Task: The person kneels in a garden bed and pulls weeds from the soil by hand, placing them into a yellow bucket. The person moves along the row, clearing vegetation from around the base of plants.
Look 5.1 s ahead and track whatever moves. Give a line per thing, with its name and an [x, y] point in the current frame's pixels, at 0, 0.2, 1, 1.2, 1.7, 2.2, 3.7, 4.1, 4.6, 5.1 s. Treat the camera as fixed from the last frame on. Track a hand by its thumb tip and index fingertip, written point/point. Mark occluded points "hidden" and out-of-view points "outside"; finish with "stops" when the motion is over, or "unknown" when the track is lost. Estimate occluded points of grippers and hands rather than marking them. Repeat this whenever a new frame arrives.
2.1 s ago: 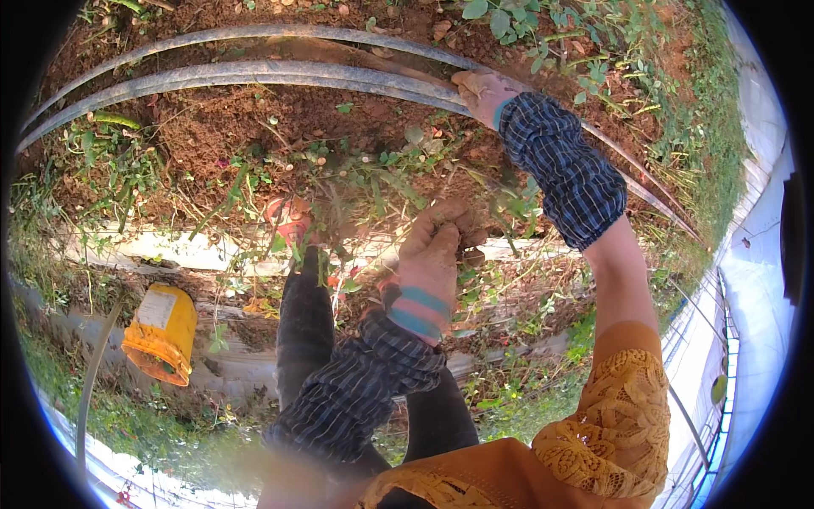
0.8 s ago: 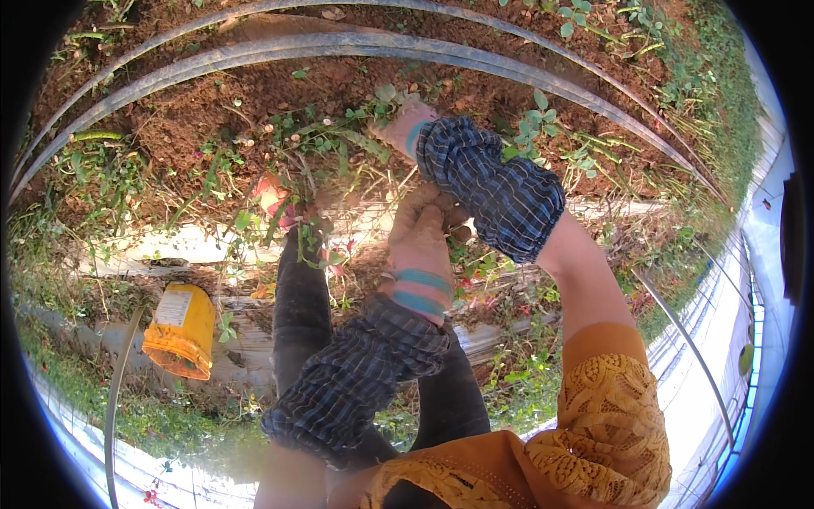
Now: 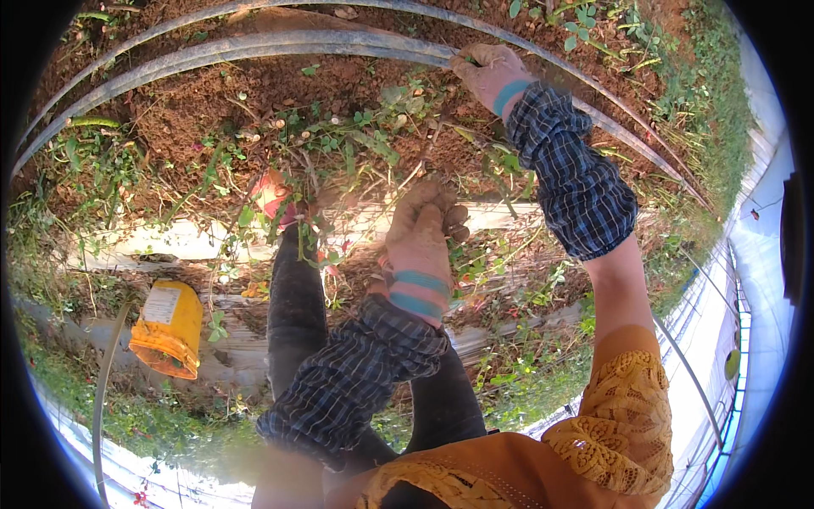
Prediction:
muddy wooden-handled weeding tool: [328, 23] [328, 23] [328, 23] [328, 23] [328, 23] [328, 23] [350, 21] [474, 87] [459, 100] [434, 100]
bunch of leafy green weeds: hidden hidden hidden hidden hidden hidden [472, 206] [485, 214] [433, 221] [443, 198]
left hand: [434, 204]/[436, 187] [437, 201]/[438, 185] [430, 192]/[431, 177] [432, 194]/[434, 179] [436, 195]/[439, 182] [434, 191]/[437, 177] [455, 184]/[456, 165] [466, 190]/[467, 170] [423, 196]/[426, 176] [424, 177]/[429, 158]
right hand: [451, 65]/[452, 63] [436, 70]/[435, 74] [489, 75]/[484, 75] [486, 73]/[477, 77] [464, 74]/[453, 82] [476, 81]/[480, 80] [428, 41]/[441, 37] [542, 112]/[537, 87] [508, 103]/[510, 111] [485, 109]/[497, 114]

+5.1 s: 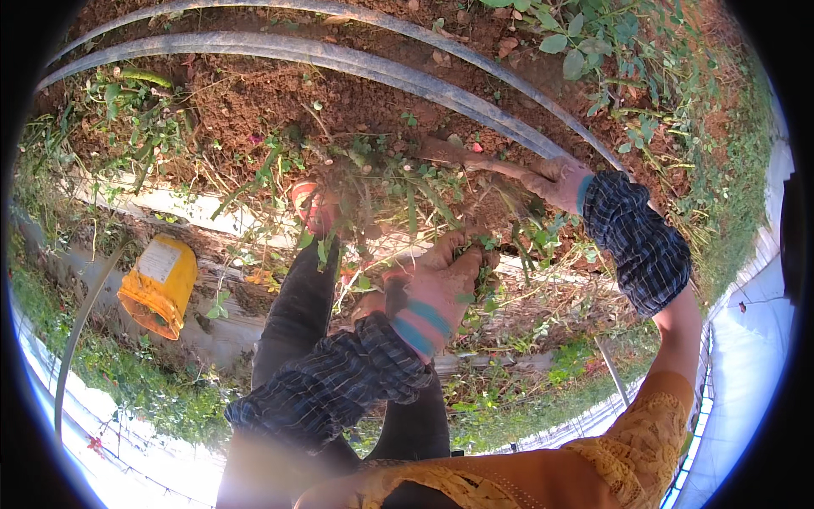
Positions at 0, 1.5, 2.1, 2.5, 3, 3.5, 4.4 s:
muddy wooden-handled weeding tool: [493, 165] [500, 156] [500, 156] [497, 140] [531, 165] [493, 311] [450, 317]
bunch of leafy green weeds: [486, 270] [498, 270] [451, 259] [470, 288] [443, 255] [275, 316] hidden
left hand: [476, 249]/[483, 230] [483, 256]/[487, 236] [445, 261]/[452, 244] [467, 291]/[478, 263] [445, 261]/[451, 252] [257, 298]/[261, 277] [283, 195]/[279, 180]
right hand: [533, 185]/[541, 192] [422, 122]/[426, 121] [503, 238]/[499, 208] [516, 145]/[517, 142] [553, 208]/[559, 192] [495, 368]/[487, 343] [451, 366]/[446, 354]

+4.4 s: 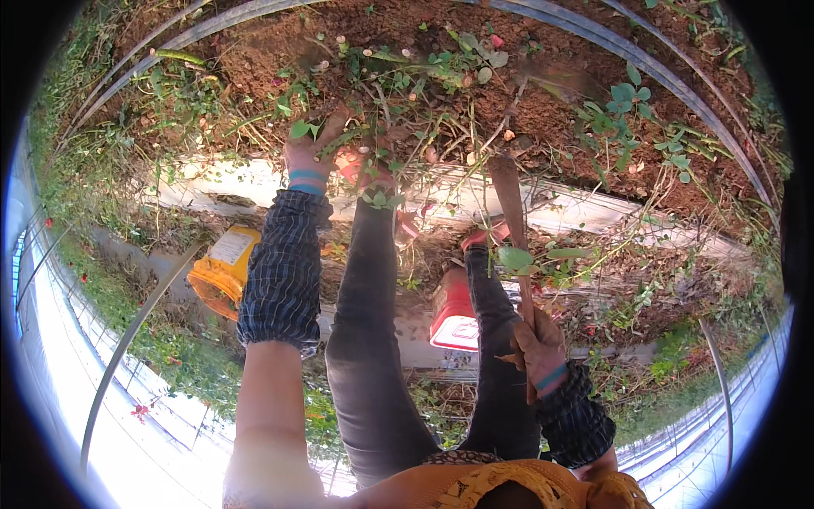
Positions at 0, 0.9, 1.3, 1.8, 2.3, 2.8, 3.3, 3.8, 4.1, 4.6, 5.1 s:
muddy wooden-handled weeding tool: [521, 261] [505, 266] [504, 265] [503, 259] [496, 257] [473, 216] [460, 188] [472, 176] [478, 194] [483, 213] [481, 212]
bunch of leafy green weeds: hidden hidden hidden hidden hidden [338, 124] [348, 120] [357, 122] [344, 141] [254, 225] [376, 93]
left hand: [321, 142]/[316, 128] [326, 120]/[326, 113] [295, 147]/[275, 133] [294, 137]/[292, 111] [286, 121]/[296, 126] [340, 129]/[340, 119] [346, 117]/[357, 109] [340, 108]/[360, 101] [321, 129]/[331, 121] [222, 196]/[245, 192] [348, 116]/[350, 98]
right hand: [522, 323]/[518, 311] [508, 321]/[503, 315] [506, 319]/[502, 310] [506, 319]/[504, 306] [517, 336]/[519, 309] [500, 272]/[497, 254] [467, 214]/[468, 189] [484, 202]/[477, 174] [501, 241]/[500, 218] [511, 273]/[507, 252] [500, 279]/[507, 251]

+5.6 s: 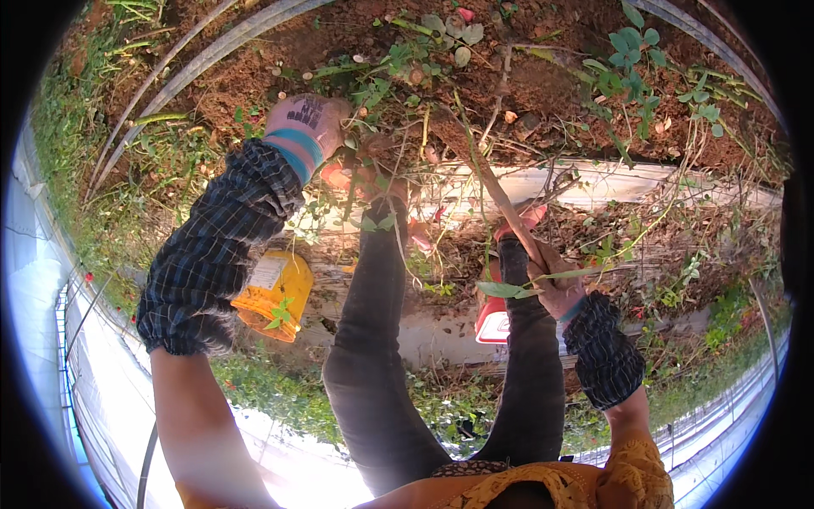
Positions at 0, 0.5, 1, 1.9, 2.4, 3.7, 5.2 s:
muddy wooden-handled weeding tool: [500, 199] [497, 201] [494, 198] [504, 208] [504, 214] [484, 176] [558, 196]
bunch of leafy green weeds: [362, 102] [343, 107] [270, 82] [364, 72] [137, 135] [401, 159] [508, 127]
left hand: [338, 132]/[333, 108] [312, 139]/[314, 115] [266, 159]/[267, 120] [338, 118]/[332, 101] [139, 203]/[160, 180] [386, 202]/[398, 182] [476, 165]/[486, 173]
right hand: [532, 267]/[531, 245] [529, 272]/[531, 251] [534, 274]/[532, 255] [532, 281]/[530, 257] [538, 288]/[532, 266] [503, 216]/[485, 216] [561, 221]/[561, 200]

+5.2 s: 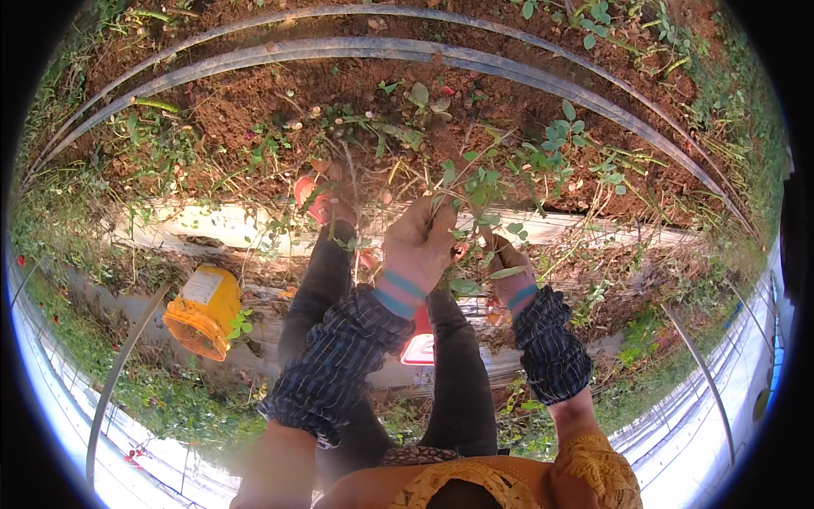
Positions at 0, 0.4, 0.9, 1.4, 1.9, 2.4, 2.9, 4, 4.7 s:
muddy wooden-handled weeding tool: [487, 235] [490, 157] [346, 51] [274, 82] [249, 81] [256, 115] [266, 57] [348, 23] [382, 28]
bunch of leafy green weeds: [473, 188] [478, 172] [346, 140] [270, 132] [247, 126] [277, 147] [252, 133] [279, 121] [251, 117]
left hand: [450, 210]/[454, 215] [455, 203]/[459, 199] [318, 181]/[334, 164] [265, 166]/[251, 141] [245, 151]/[244, 142] [272, 180]/[264, 149] [247, 162]/[244, 153] [256, 153]/[259, 146] [250, 137]/[246, 130]
right hand: [489, 253]/[489, 238] [502, 237]/[500, 222] [435, 42]/[416, 19] [303, 29]/[312, 19] [254, 39]/[261, 25] [241, 58]/[251, 48] [270, 14]/[274, 4] outside outside

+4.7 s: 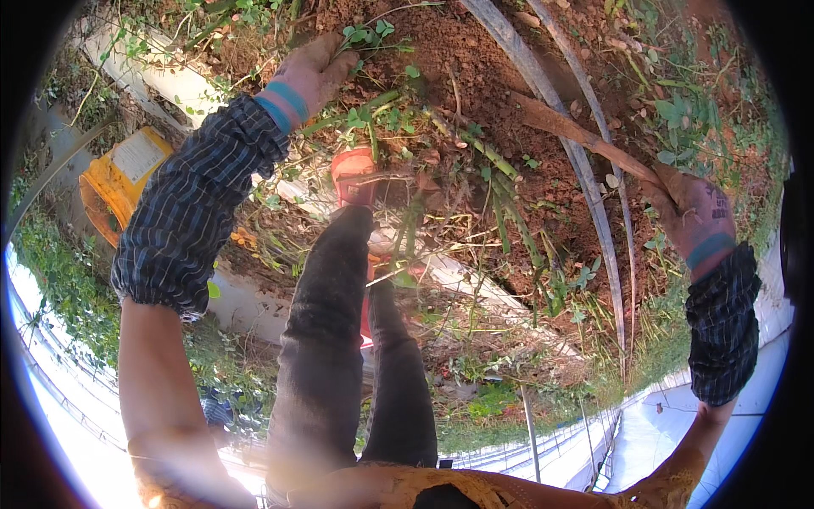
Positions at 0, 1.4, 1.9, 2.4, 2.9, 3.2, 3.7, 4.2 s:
muddy wooden-handled weeding tool: [598, 145] [545, 180] [551, 94] [507, 114] [547, 146] [598, 146] [605, 168] [597, 170]
bunch of leafy green weeds: [369, 38] [372, 45] [382, 48] [402, 45] [357, 58] hidden hidden hidden
left hand: [352, 61]/[346, 43] [356, 56]/[366, 40] [366, 54]/[372, 36] [380, 62]/[369, 34] [333, 48]/[331, 29] [198, 46]/[204, 32] [389, 143]/[377, 118] [362, 139]/[351, 121]
right hand: [656, 191]/[662, 171] [562, 191]/[560, 176] [603, 116]/[623, 106] [542, 108]/[578, 96] [593, 177]/[600, 158] [663, 203]/[673, 182] [650, 211]/[662, 205] [639, 214]/[653, 205]

